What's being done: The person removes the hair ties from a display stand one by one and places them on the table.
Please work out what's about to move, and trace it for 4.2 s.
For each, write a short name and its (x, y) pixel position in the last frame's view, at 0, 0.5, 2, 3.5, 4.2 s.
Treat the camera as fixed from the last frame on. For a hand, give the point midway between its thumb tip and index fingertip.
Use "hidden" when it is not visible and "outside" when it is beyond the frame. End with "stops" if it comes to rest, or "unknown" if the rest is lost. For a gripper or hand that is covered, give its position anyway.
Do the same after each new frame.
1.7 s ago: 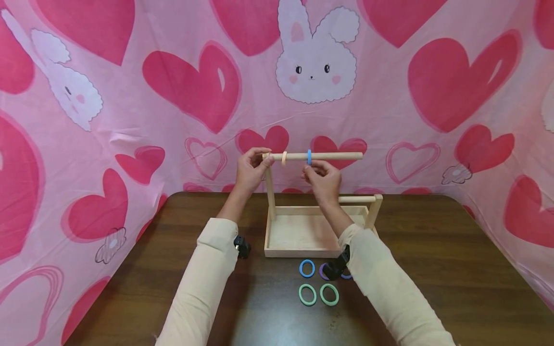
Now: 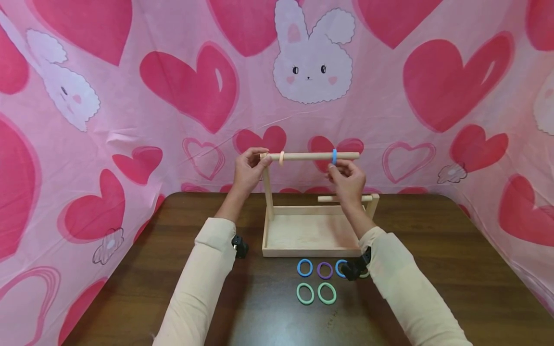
blue hair tie: (334, 158) (345, 156) (370, 158) (357, 189) (346, 221)
right hand: (332, 163) (342, 163) (367, 163) (361, 195) (355, 228)

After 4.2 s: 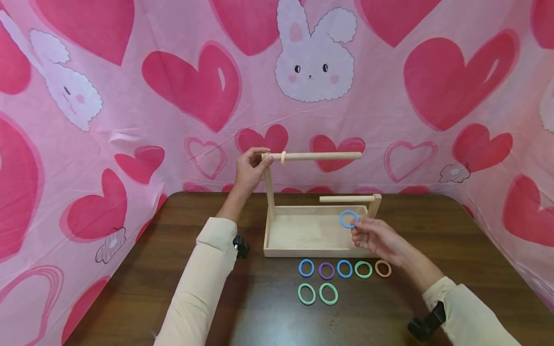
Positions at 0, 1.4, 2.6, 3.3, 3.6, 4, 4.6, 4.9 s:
blue hair tie: (349, 219) (350, 293) stops
right hand: (357, 226) (359, 299) (364, 296) (353, 239) (339, 220) (321, 206) (304, 184) (296, 176)

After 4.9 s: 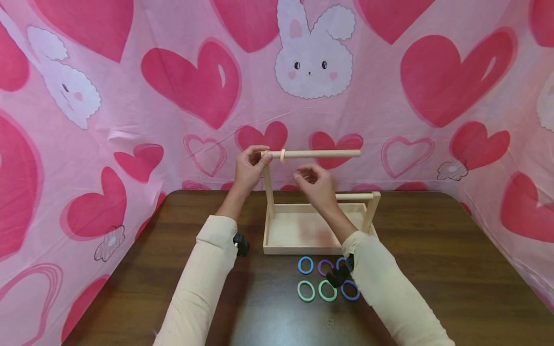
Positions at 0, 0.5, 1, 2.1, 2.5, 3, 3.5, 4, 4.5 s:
peach hair tie: (282, 156) (282, 156) (282, 156) (287, 155) (293, 155) (300, 154) (309, 154) (318, 152) (327, 152)
right hand: (296, 173) (287, 167) (280, 162) (284, 160) (290, 160) (298, 160) (306, 159) (317, 157) (326, 157)

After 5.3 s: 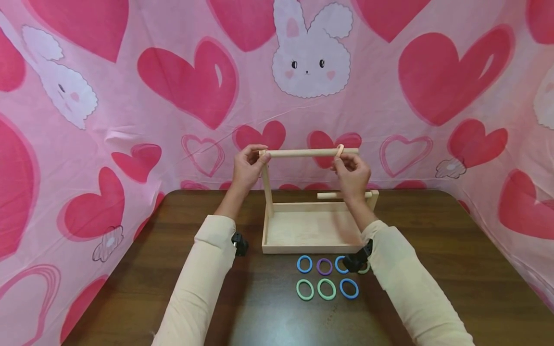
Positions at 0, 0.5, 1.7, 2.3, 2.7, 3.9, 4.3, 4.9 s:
peach hair tie: (339, 151) (349, 151) (365, 156) (365, 168) (364, 177) (363, 232) (364, 247) (371, 276)
right hand: (338, 156) (348, 156) (367, 160) (371, 172) (370, 183) (373, 237) (375, 252) (383, 281)

